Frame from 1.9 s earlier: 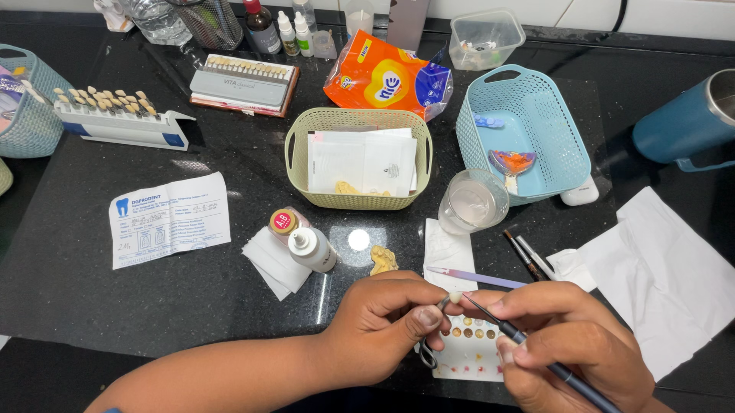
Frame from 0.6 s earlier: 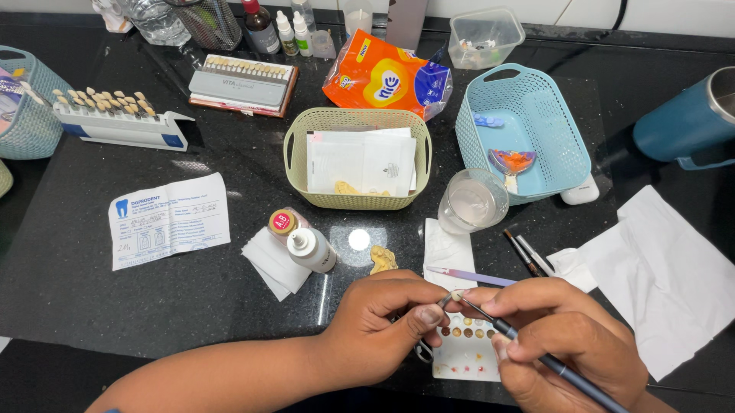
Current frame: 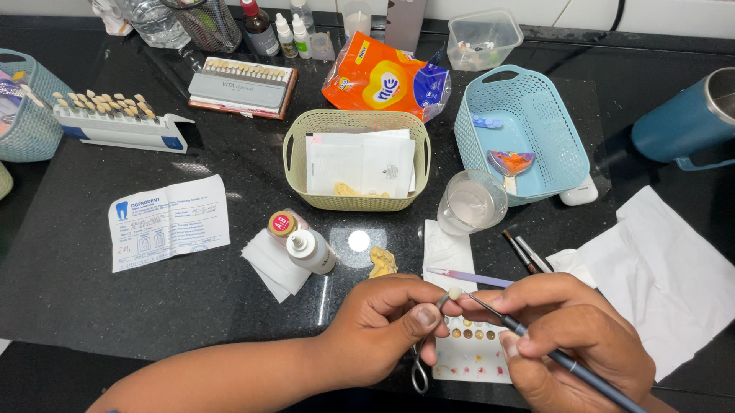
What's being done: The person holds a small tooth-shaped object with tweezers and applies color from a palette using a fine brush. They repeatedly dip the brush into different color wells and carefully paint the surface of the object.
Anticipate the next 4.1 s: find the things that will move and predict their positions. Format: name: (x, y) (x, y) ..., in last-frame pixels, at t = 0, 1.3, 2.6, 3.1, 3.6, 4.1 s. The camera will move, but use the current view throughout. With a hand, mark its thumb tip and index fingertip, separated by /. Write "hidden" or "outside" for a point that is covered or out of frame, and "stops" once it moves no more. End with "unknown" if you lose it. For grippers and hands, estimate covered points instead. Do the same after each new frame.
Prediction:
fine brush with dark blue handle: (555, 354) (527, 361) (525, 359) (543, 351) (541, 359) (538, 361)
left hand: (430, 311)/(454, 314) (436, 318)/(435, 308) (438, 319)/(438, 312) (428, 310)/(446, 308) (430, 311)/(448, 312) (433, 313)/(451, 315)
right hand: (511, 340)/(521, 340) (489, 351)/(498, 339) (485, 358)/(495, 348) (505, 339)/(514, 330) (500, 345)/(509, 333) (497, 346)/(507, 341)

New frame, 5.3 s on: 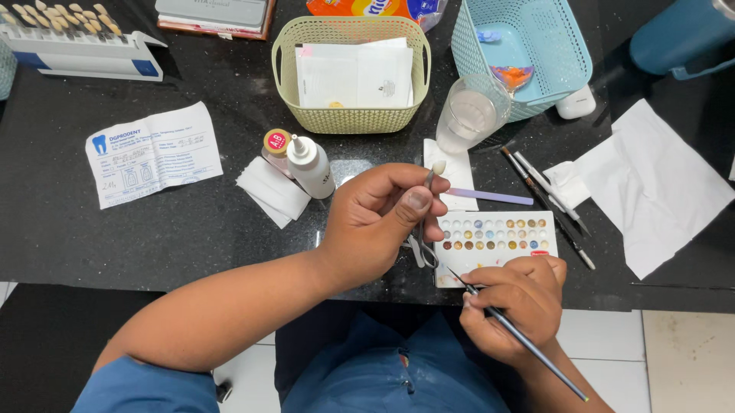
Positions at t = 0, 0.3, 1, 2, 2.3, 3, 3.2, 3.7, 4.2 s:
small tooth-shaped dental crown: (439, 168) (440, 165) (445, 168) (448, 172) (449, 176) (439, 169) (443, 173) (446, 178) (448, 181)
fine brush with dark blue handle: (517, 334) (511, 330) (510, 330) (530, 329) (611, 274) (548, 209) (533, 211) stops
left hand: (421, 196)/(438, 186) (421, 196)/(439, 186) (425, 195)/(442, 190) (427, 199)/(447, 194) (430, 201)/(450, 200) (423, 193)/(445, 187) (426, 194)/(450, 188) (429, 197)/(454, 192) (431, 199)/(451, 194)
right hand: (470, 298)/(481, 301) (466, 295)/(474, 298) (464, 296)/(474, 299) (474, 297)/(488, 300) (548, 264)/(567, 266) (487, 203)/(517, 183) (485, 207)/(516, 192) stops

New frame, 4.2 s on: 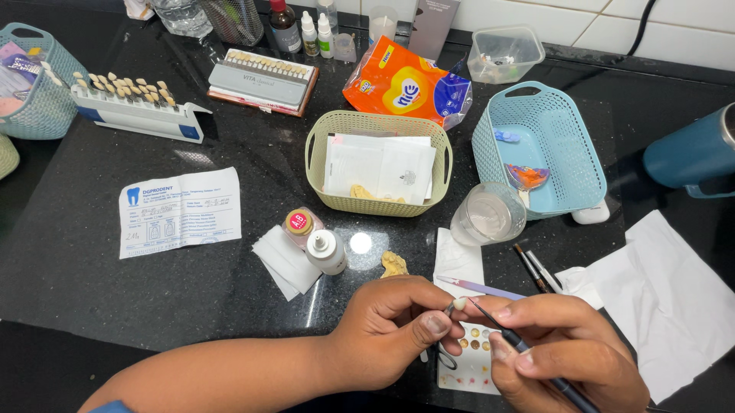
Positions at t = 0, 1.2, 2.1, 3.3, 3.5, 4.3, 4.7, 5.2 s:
metal ring-handled tweezers: (441, 337) (435, 337) (438, 339) (428, 324) (426, 323) (434, 338) stops
fine brush with dark blue handle: (544, 367) (544, 370) (550, 368) (549, 371) (548, 377) (558, 366) (560, 367) (565, 365)
right hand: (493, 345)/(527, 346) (494, 350)/(526, 352) (496, 346)/(523, 349) (497, 356)/(522, 360) (492, 356)/(522, 360) (507, 344)/(528, 351) (511, 348)/(534, 355) (513, 348)/(537, 355)

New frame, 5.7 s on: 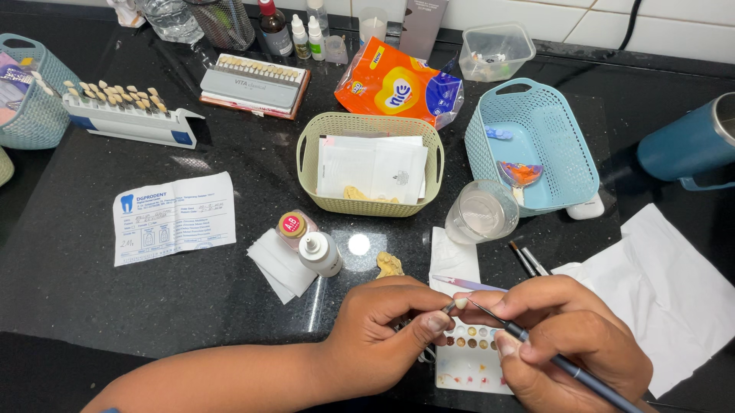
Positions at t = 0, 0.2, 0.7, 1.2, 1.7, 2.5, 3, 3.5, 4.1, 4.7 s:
small tooth-shaped dental crown: (461, 303) (460, 304) (461, 304) (458, 301) (457, 301) (443, 305) stops
fine brush with dark blue handle: (556, 359) (555, 362) (553, 362) (551, 357) (553, 361) (556, 365) (517, 369) stops
left hand: (441, 318)/(454, 309) (442, 319)/(455, 313) (442, 319)/(453, 312) (439, 317)/(454, 309) (438, 316)/(453, 310) (440, 324)/(435, 314) stops
right hand: (502, 341)/(527, 350) (502, 344)/(526, 353) (497, 345)/(522, 355) (500, 344)/(522, 350) (500, 343)/(524, 352) (502, 345)/(526, 350) (471, 354)/(496, 352) (470, 355)/(494, 353) (468, 354)/(492, 353) (467, 349)/(492, 356)

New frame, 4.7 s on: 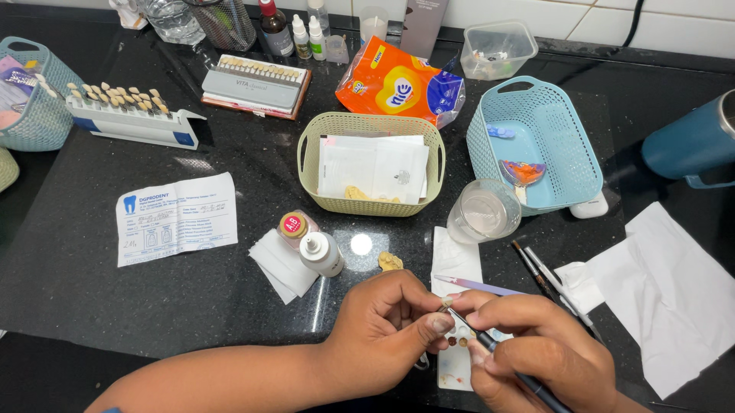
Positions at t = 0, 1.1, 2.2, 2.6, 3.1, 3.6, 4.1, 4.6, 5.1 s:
fine brush with dark blue handle: (516, 371) (529, 367) (542, 367) (542, 366) (547, 363) (543, 367) (543, 367) (548, 364) (550, 369)
left hand: (442, 320)/(438, 313) (440, 319)/(438, 312) (437, 313)/(449, 312) (437, 313)/(449, 312) (439, 316)/(453, 314) (439, 317)/(453, 318) (439, 316)/(451, 314) stops
right hand: (468, 349)/(493, 355) (484, 353)/(507, 357) (494, 351)/(517, 354) (496, 348)/(519, 354) (497, 347)/(518, 349) (495, 353)/(518, 356) (493, 348)/(517, 355) stops

